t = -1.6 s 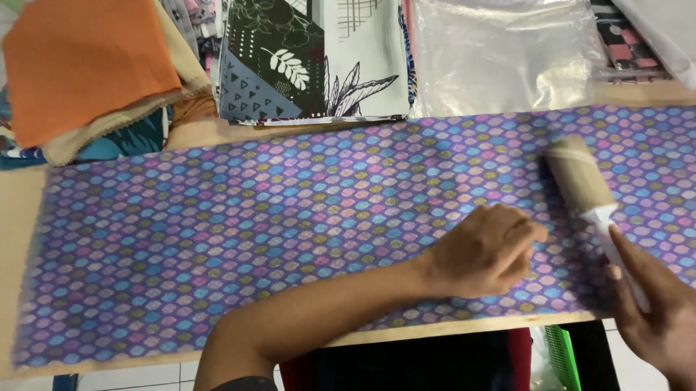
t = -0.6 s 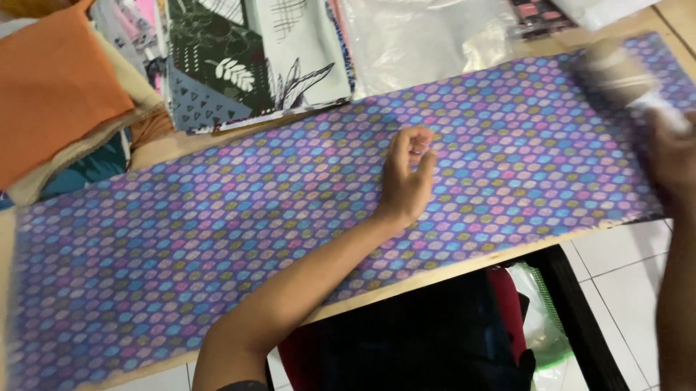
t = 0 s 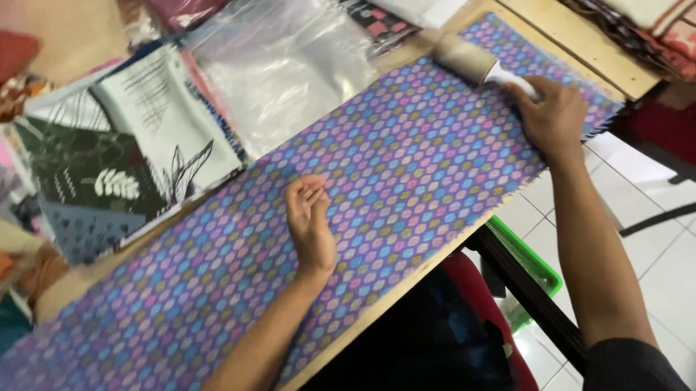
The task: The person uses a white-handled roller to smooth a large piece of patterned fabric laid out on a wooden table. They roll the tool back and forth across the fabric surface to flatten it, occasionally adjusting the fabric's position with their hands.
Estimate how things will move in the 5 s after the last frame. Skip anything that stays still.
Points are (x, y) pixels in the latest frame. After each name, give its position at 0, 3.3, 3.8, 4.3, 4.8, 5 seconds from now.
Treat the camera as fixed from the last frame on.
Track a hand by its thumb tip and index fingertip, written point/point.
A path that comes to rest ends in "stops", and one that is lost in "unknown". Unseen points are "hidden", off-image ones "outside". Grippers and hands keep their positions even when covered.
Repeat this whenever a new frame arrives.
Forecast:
white-handled lint roller: (481, 67) (563, 26) (471, 213) (491, 222) (576, 189) (602, 131)
right hand: (508, 83)/(520, 77) (570, 63)/(562, 48) (510, 232)/(529, 222) (533, 237)/(557, 224) (603, 213)/(607, 212) (621, 179)/(619, 162)

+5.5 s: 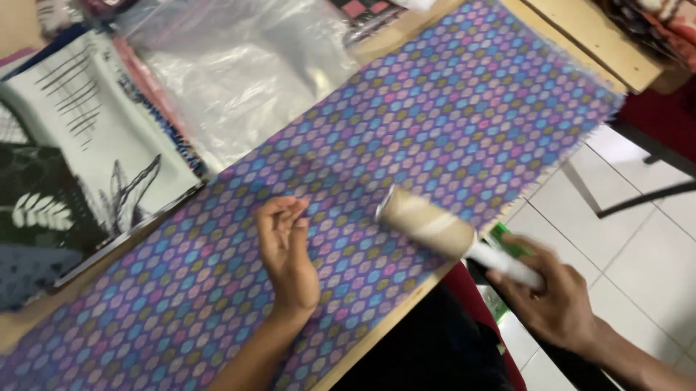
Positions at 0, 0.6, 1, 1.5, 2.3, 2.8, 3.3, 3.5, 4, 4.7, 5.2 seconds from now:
white-handled lint roller: (451, 237) (460, 224) (487, 201) (536, 166) (581, 92) (565, 115) (502, 172) (474, 196) (508, 149) (444, 234) (416, 163)
left hand: (300, 219)/(293, 201) (292, 226)/(288, 207) (296, 225)/(289, 204) (299, 222)/(291, 200) (302, 233)/(297, 267) (300, 240)/(295, 273) (296, 238)/(295, 272) (298, 238)/(295, 272) (297, 237)/(294, 271) (293, 232)/(292, 267) (291, 231)/(293, 267)
right hand: (493, 280)/(513, 240) (502, 258)/(500, 237) (533, 238)/(538, 210) (573, 211)/(588, 185) (588, 141)/(595, 123) (582, 171)/(601, 153) (540, 219)/(550, 194) (520, 236)/(523, 214) (540, 191)/(538, 173) (501, 246)/(496, 238) (469, 202)/(477, 175)

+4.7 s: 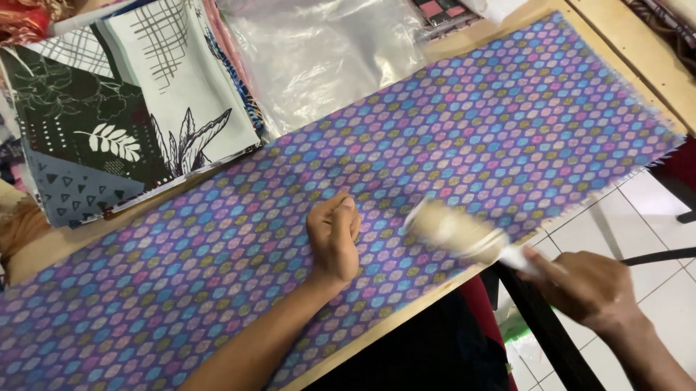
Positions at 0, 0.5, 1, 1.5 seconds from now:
white-handled lint roller: (478, 241) (469, 165) (476, 162) (594, 53)
right hand: (536, 263)/(534, 253) (517, 211)/(528, 186) (523, 187)/(533, 191) (615, 88)/(629, 127)

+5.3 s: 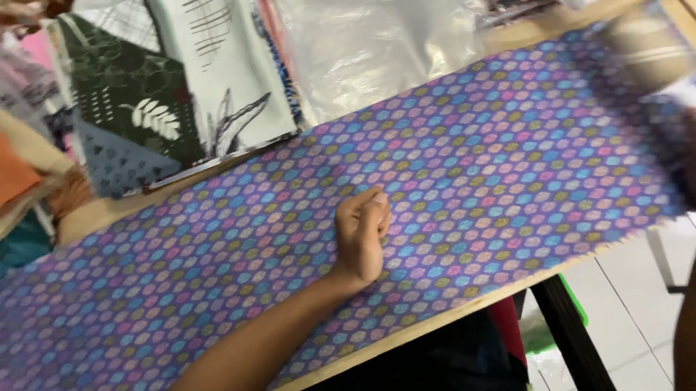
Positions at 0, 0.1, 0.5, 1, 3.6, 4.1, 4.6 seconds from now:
white-handled lint roller: hidden (617, 97) (620, 85) (617, 77) (643, 56) (624, 65) (627, 63)
left hand: (381, 199)/(379, 231) (381, 203)/(374, 234) (380, 195)/(368, 226) (379, 195)/(378, 228) (380, 215)/(379, 246) (399, 200)/(397, 233) (398, 198)/(400, 231)

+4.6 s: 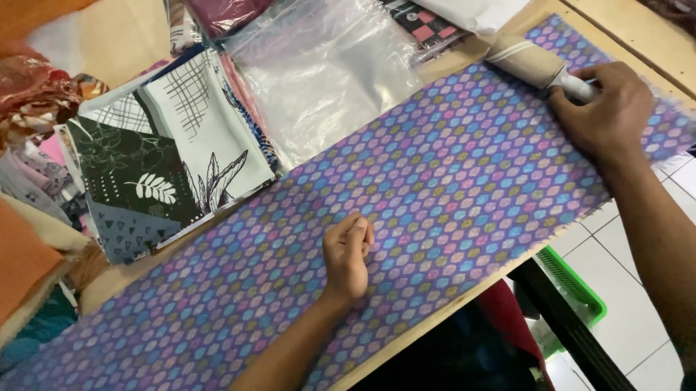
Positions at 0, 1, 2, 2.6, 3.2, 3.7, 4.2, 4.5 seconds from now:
white-handled lint roller: (542, 68) (523, 88) (529, 101) (532, 94) (540, 83) (524, 93) (522, 108) (519, 112)
right hand: (554, 87)/(576, 77) (541, 104)/(558, 87) (580, 79)/(589, 112) (567, 80)/(577, 98) (599, 73)/(590, 101) (580, 75)/(579, 110) (582, 88)/(598, 121) (583, 86)/(597, 122)

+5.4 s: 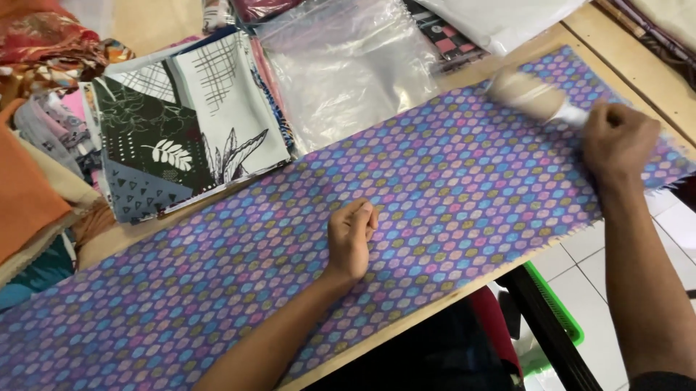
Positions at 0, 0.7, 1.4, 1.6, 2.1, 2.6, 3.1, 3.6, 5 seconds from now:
white-handled lint roller: (545, 103) (559, 89) (568, 83) (572, 81) (574, 79) (547, 96) (543, 97) (565, 82) (550, 91)
right hand: (603, 102)/(597, 133) (575, 98)/(601, 109) (577, 100)/(609, 119) (578, 101)/(608, 114) (580, 96)/(606, 110) (569, 103)/(584, 112) (560, 108)/(582, 115) (576, 100)/(598, 124) (562, 108)/(585, 116)

